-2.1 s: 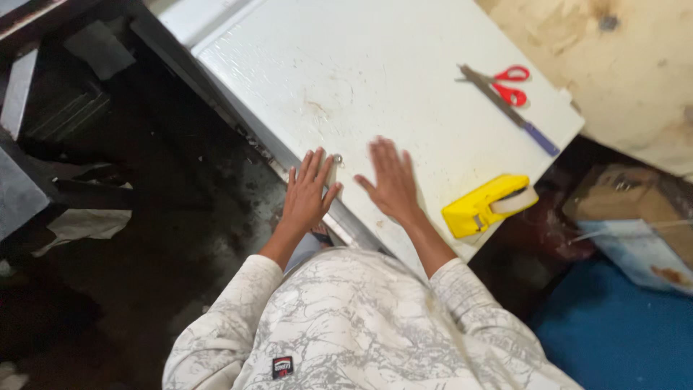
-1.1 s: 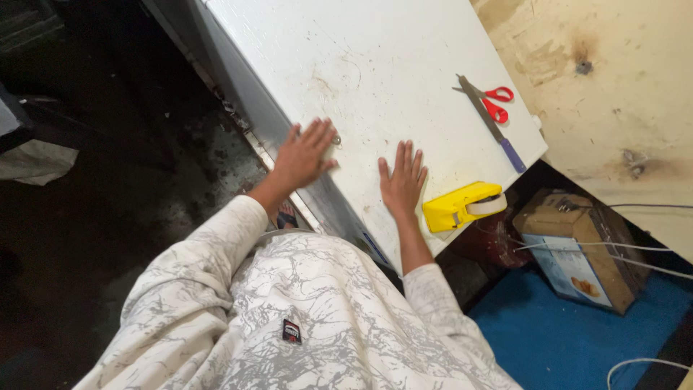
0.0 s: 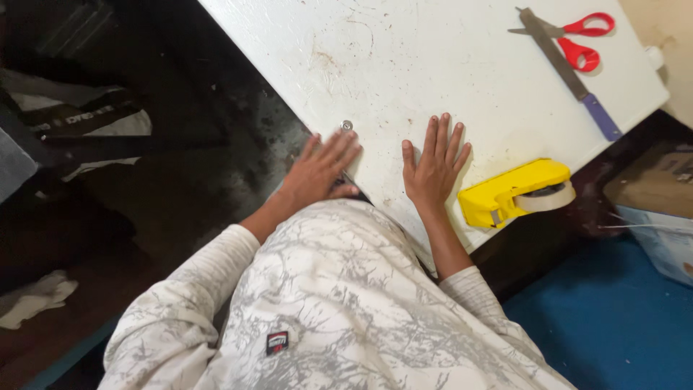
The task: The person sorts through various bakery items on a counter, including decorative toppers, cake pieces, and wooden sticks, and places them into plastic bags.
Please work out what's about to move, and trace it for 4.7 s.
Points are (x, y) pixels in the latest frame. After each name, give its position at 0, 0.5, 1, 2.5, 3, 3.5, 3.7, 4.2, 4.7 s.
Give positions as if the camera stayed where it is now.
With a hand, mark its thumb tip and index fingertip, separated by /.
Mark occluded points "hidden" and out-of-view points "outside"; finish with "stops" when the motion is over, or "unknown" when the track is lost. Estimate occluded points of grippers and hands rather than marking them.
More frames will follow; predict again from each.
left hand: (359, 193)/(359, 145) (342, 162)/(329, 118) (353, 172)/(349, 128) (405, 175)/(395, 129) (432, 176)/(443, 142) (435, 138)/(436, 97) (437, 153)/(436, 107) (465, 208)/(473, 180) (489, 219)/(504, 202)
right hand: (405, 143)/(435, 118) (407, 139)/(437, 115) (412, 134)/(450, 113) (405, 195)/(436, 167) (431, 208)/(434, 204) (476, 228)/(474, 227) (488, 231)/(482, 231) (531, 229)/(519, 227) (505, 224)/(500, 230)

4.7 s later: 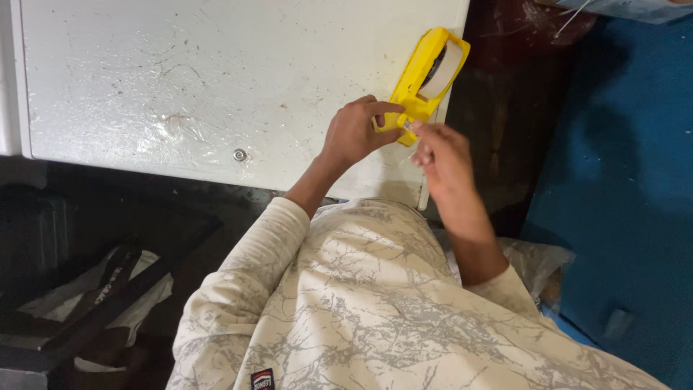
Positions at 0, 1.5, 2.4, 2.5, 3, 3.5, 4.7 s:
clear tape strip: (412, 132) (328, 126) (315, 95) (315, 94) (320, 108) (316, 113) hidden
left hand: (399, 135)/(399, 110) (319, 105)/(317, 101) (309, 75)/(259, 39) (309, 75)/(260, 40) (321, 104)/(273, 54) (311, 111)/(264, 75) (279, 124)/(261, 104)
right hand: (418, 127)/(420, 135) (344, 147)/(343, 154) (321, 118)/(328, 132) (320, 119)/(329, 132) (321, 121)/(329, 133) (322, 122)/(329, 134) (327, 117)/(333, 126)

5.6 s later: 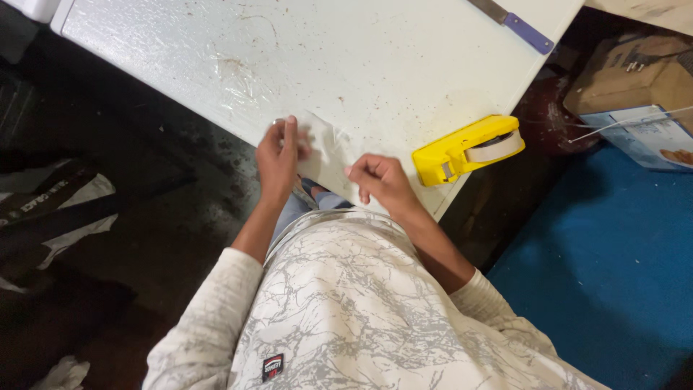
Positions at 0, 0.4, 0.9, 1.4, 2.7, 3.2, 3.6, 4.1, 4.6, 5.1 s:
clear tape strip: (329, 147) (308, 187) (296, 213) (267, 240) (266, 202) (258, 189) (260, 182) (183, 236) hidden hidden
left hand: (292, 122)/(301, 130) (302, 153)/(304, 154) (286, 207)/(290, 203) (257, 234)/(259, 227) (249, 205)/(253, 177) (235, 192)/(259, 184) (255, 195)/(253, 171) (176, 221)/(190, 187) (144, 238)/(159, 228) (138, 246)/(151, 234)
right hand: (351, 171)/(352, 178) (322, 221)/(324, 221) (352, 168)/(355, 166) (356, 165)/(356, 160) (283, 218)/(262, 173) (270, 170)/(260, 153) (257, 161)/(248, 150) (182, 237)/(178, 212) (458, 233)/(429, 264) (537, 228)/(591, 246)

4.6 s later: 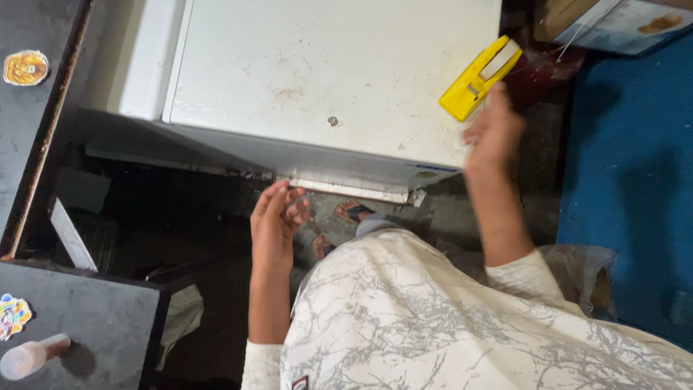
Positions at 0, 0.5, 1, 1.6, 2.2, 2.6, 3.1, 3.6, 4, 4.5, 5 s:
yellow tape dispenser: (480, 78) (480, 78) (480, 78) (480, 78) (489, 73) (486, 75) (488, 76) (492, 70) stops
clear tape strip: hidden hidden hidden hidden hidden (481, 92) (459, 111) (472, 106) stops
left hand: (283, 190)/(288, 184) (276, 208)/(280, 201) (269, 212)/(272, 205) (321, 155)/(322, 150) (464, 104)/(471, 73) (469, 92)/(475, 76) (462, 86)/(455, 98) (478, 92)/(469, 84) (474, 101)/(468, 96) (468, 86)/(459, 88) (467, 103)/(463, 107)
right hand: (501, 86)/(493, 127) (563, 89)/(612, 74) (547, 66)/(551, 52) (563, 87)/(558, 90) (491, 80)/(485, 86) (485, 98)/(486, 104) (451, 134)/(448, 136) (471, 125)/(467, 127) (469, 124)/(465, 126) (472, 125)/(468, 128) (476, 108)/(494, 92)

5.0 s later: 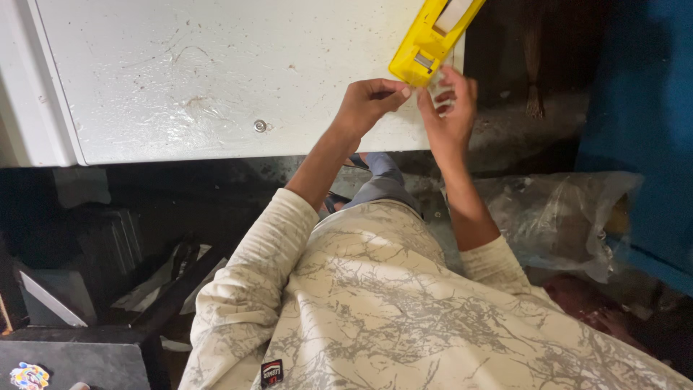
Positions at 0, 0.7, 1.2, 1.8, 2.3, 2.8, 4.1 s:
clear tape strip: (412, 97) (400, 105) (344, 110) (353, 144) (348, 138) (348, 141) hidden
left hand: (406, 94)/(406, 93) (405, 93)/(405, 94) (338, 103)/(338, 103) (342, 153)/(342, 147) (337, 145)/(329, 123) (338, 142)/(320, 114) (306, 146)/(274, 120)
right hand: (421, 95)/(442, 70) (414, 75)/(432, 53) (415, 74)/(434, 51) (361, 138)/(363, 134) (357, 137)/(363, 139) (357, 141)/(366, 143) (355, 181)/(358, 136)

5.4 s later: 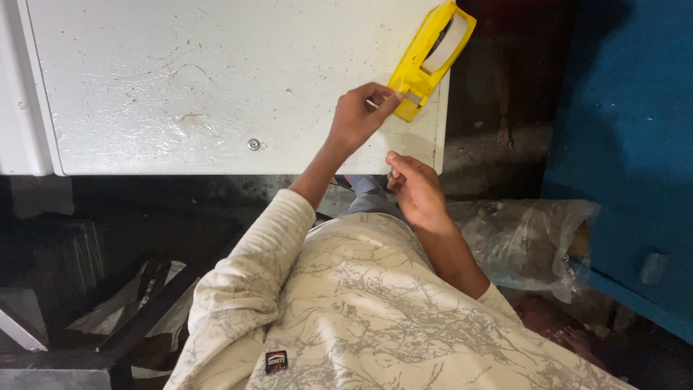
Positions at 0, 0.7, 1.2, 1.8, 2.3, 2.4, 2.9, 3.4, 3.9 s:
clear tape strip: (395, 127) (361, 151) (289, 90) (284, 91) (286, 95) hidden hidden hidden hidden
left hand: (398, 99)/(392, 97) (358, 135)/(354, 133) (274, 78)/(268, 77) (274, 82)/(264, 80) (299, 102)/(230, 74) (312, 118)/(239, 83) (182, 31)/(115, 23) (275, 247)/(273, 244) (272, 266)/(270, 267)
right hand: (393, 158)/(393, 162) (365, 167)/(366, 170) (300, 101)/(310, 111) (295, 102)/(311, 109) (301, 106)/(329, 111) (302, 86)/(328, 102) (307, 78)/(329, 102) (308, 98)/(319, 100) (218, 142)/(211, 91)

